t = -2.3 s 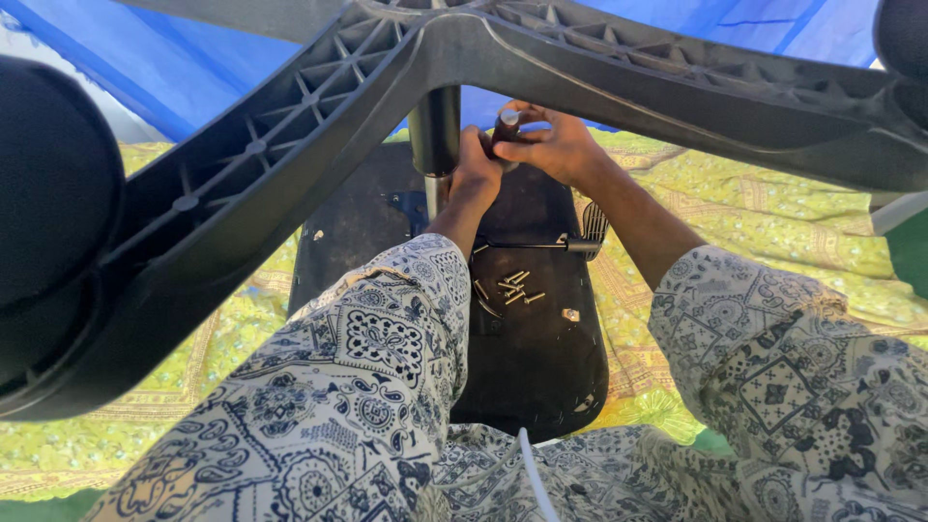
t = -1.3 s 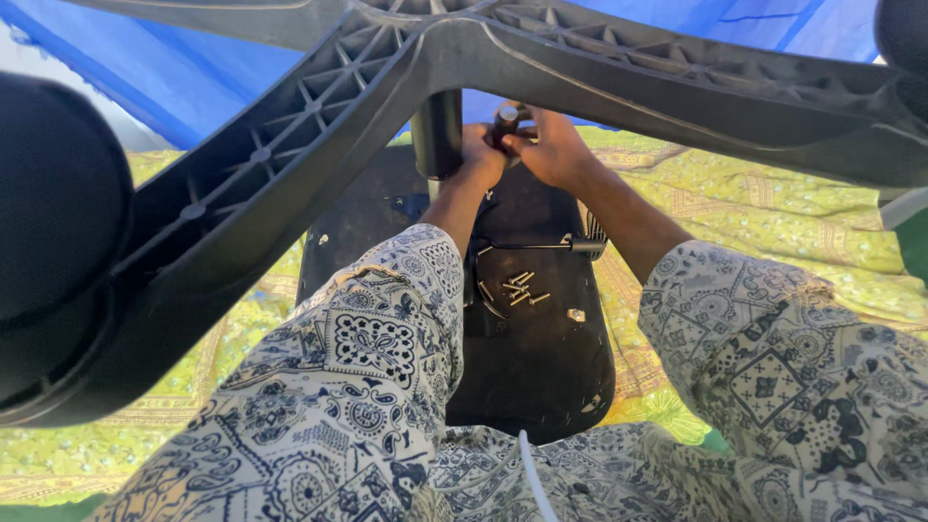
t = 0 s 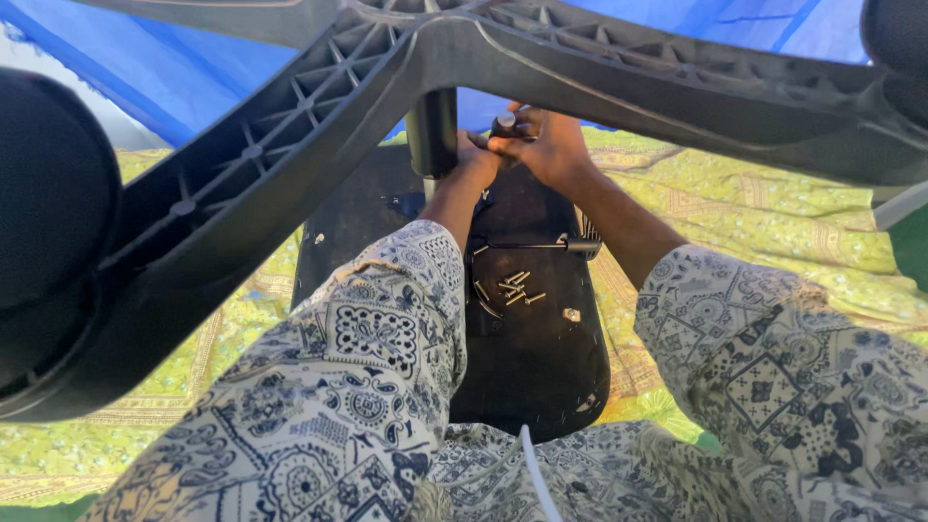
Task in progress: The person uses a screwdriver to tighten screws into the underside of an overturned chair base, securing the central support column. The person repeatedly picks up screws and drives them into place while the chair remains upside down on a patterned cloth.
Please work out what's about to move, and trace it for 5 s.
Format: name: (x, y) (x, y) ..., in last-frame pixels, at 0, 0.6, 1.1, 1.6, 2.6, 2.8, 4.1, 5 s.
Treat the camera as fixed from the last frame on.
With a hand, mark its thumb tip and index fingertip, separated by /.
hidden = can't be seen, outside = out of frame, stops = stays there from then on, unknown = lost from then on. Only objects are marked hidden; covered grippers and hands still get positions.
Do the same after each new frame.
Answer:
dark-handled screwdriver: (500, 138) (506, 129) (504, 130) (507, 131) (511, 128) (518, 130) (504, 128) (496, 135)
left hand: (507, 144)/(501, 138) (494, 131)/(499, 130) (515, 143)/(518, 140) (506, 150)/(507, 139) (512, 151)/(513, 134) (495, 131)/(504, 132) (488, 125)/(504, 130) (506, 152)/(484, 134)
right hand: (496, 146)/(512, 109) (492, 141)/(522, 107) (510, 139)/(514, 98) (495, 139)/(515, 101) (516, 137)/(523, 96) (503, 142)/(525, 111) stops

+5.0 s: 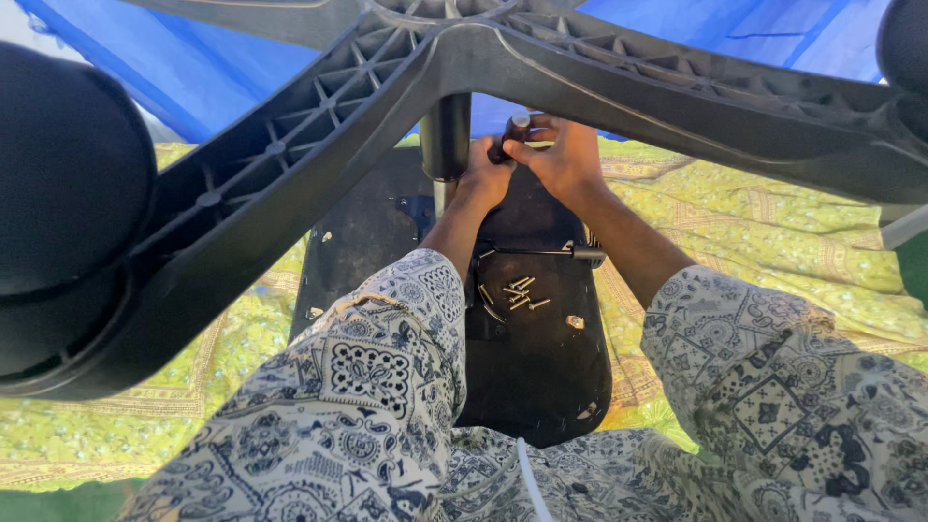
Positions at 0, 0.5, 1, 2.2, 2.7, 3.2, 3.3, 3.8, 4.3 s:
dark-handled screwdriver: (506, 144) (509, 141) (517, 141) (513, 132) (521, 144) (527, 148) (531, 146) (545, 152) (535, 158)
left hand: (515, 160)/(494, 142) (514, 158)/(511, 138) (486, 136)/(500, 139) (509, 147)/(500, 135) (517, 164)/(512, 139) (492, 191)/(494, 177) (490, 189)/(494, 180) (486, 165)/(483, 162) (492, 169)/(484, 166)
right hand: (506, 151)/(527, 107) (521, 140)/(523, 114) (518, 150)/(518, 117) (512, 147)/(528, 118) (519, 146)/(525, 127) (547, 136)/(548, 114) (557, 131)/(556, 114) (570, 135)/(560, 135) (552, 140)/(553, 124)

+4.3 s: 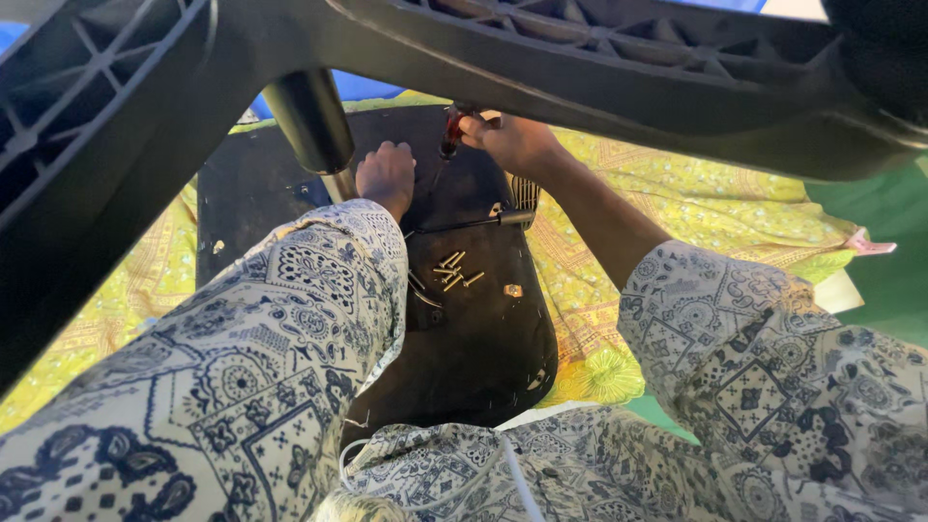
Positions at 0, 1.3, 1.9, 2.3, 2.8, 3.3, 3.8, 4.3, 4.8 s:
dark-handled screwdriver: (451, 142) (459, 150) (472, 222) (472, 231) (487, 257) (496, 267) (495, 272) (486, 278) (484, 282)
chair wheel base with column and mounting plate: (310, 123) (310, 123) (310, 123) (310, 123) (310, 123) (310, 123) (310, 123) (310, 123) (325, 176)
pile of metal screws: (454, 271) (454, 271) (454, 271) (456, 274) (458, 276) (459, 278) (463, 292) (466, 305) (466, 305)
left hand: (412, 160)/(403, 158) (419, 184)/(419, 181) (453, 240)/(450, 229) (443, 285)/(443, 266) (469, 270)/(408, 240) (475, 290)/(456, 260) (486, 321)/(486, 286) (442, 319)/(432, 301) (411, 290)/(344, 275)
right hand: (465, 121)/(463, 104) (459, 145)/(469, 126) (478, 254)/(493, 228) (482, 259)/(487, 231) (492, 288)/(502, 254) (500, 299)/(508, 266) (495, 309)/(508, 297) (484, 314)/(497, 294) (474, 320)/(494, 297)

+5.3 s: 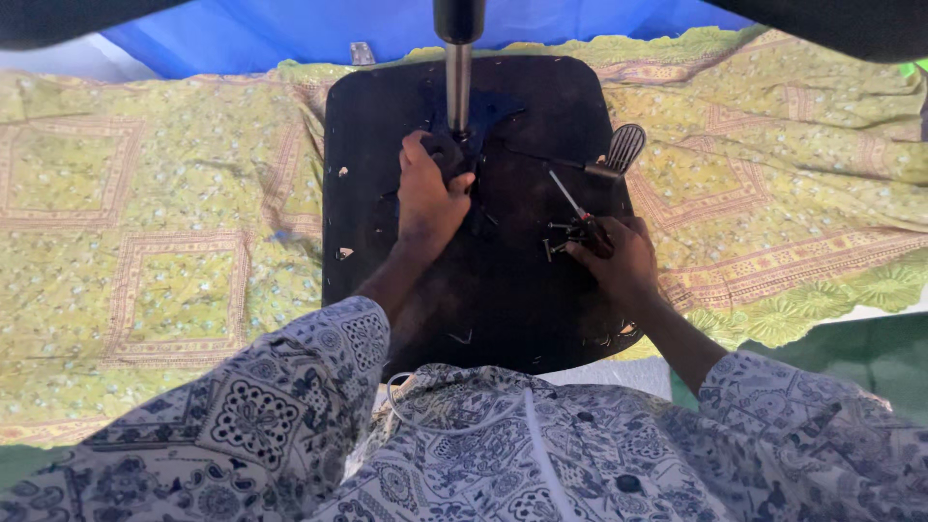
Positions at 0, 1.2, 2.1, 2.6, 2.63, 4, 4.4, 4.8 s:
dark-handled screwdriver: (583, 216) (582, 220) (584, 228) (602, 199) (600, 198) (587, 173) (635, 158) (571, 186)
chair wheel base with column and mounting plate: (458, 26) (449, 26) (443, 29) outside stops
pile of metal screws: (560, 239) (560, 239) (560, 239) (560, 239) (560, 239) (518, 198) (479, 200) (479, 200)
left hand: (468, 177)/(426, 133) (430, 88)/(379, 67) (419, 85)/(350, 60) (485, 200)/(438, 158) (484, 203)/(440, 160) (528, 239)/(524, 199) (498, 232)/(503, 203) (488, 219)/(498, 204)
right hand: (570, 248)/(593, 226) (584, 245)/(600, 224) (584, 249)/(600, 227) (587, 221)/(611, 225) (585, 221)/(609, 225) (565, 205)/(572, 185) (601, 185)/(610, 183) (538, 228)/(548, 194)

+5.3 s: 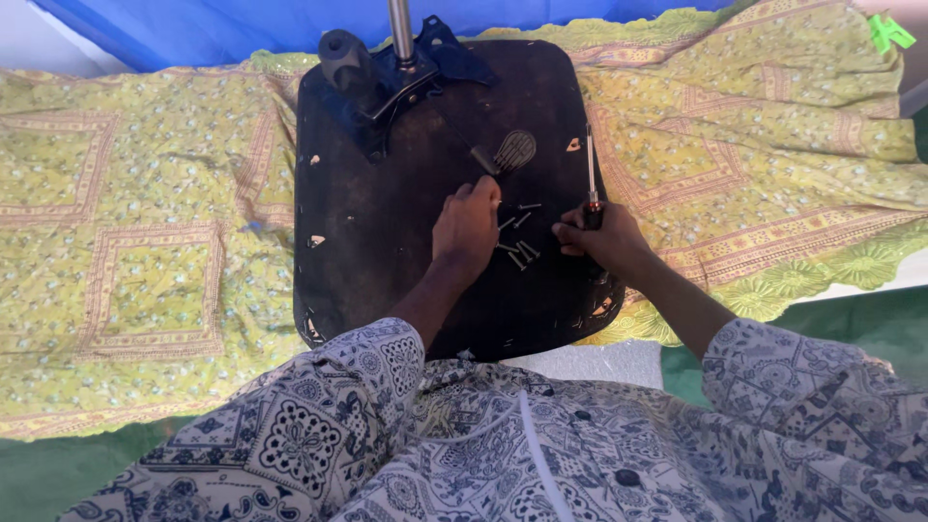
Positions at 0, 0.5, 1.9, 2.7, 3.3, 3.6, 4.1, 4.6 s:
dark-handled screwdriver: (593, 199) (586, 180) (584, 136) (594, 138) (607, 156) (631, 129) (626, 126) (611, 92)
single metal screw: (494, 207) (553, 193) (564, 158) (570, 148) stops
left hand: (495, 201)/(494, 199) (559, 198)/(544, 182) (557, 204)/(566, 164) (558, 194)/(574, 145) (564, 192)/(567, 145) (559, 192)/(570, 146) (556, 189)/(573, 146) (566, 173)/(568, 140)
right hand: (554, 227)/(567, 225) (560, 209)/(561, 186) (572, 157)/(584, 147) (579, 177)/(605, 141) (612, 169)/(649, 146) (636, 121)/(673, 107) (632, 114)/(669, 101) (606, 79)/(644, 36)

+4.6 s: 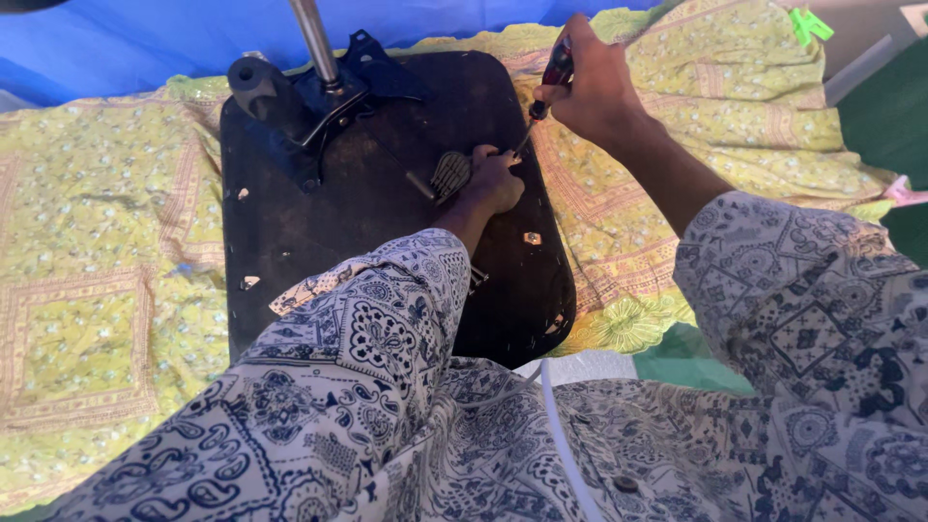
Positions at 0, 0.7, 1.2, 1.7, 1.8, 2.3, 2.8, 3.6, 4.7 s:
left hand: (514, 183)/(513, 152) (544, 114)/(539, 90) (555, 115)/(550, 96) (540, 111)/(537, 95) (541, 110)/(538, 97) (549, 116)/(534, 102) (552, 113)/(536, 93) (553, 113)/(544, 100) (564, 119)/(545, 102)
right hand: (538, 90)/(567, 49) (535, 96)/(535, 41) (527, 87)/(563, 72) (535, 84)/(540, 54) (531, 83)/(542, 52) (527, 94)/(548, 54) (533, 95)/(554, 63) (538, 104)/(561, 71) (545, 95)/(564, 64)

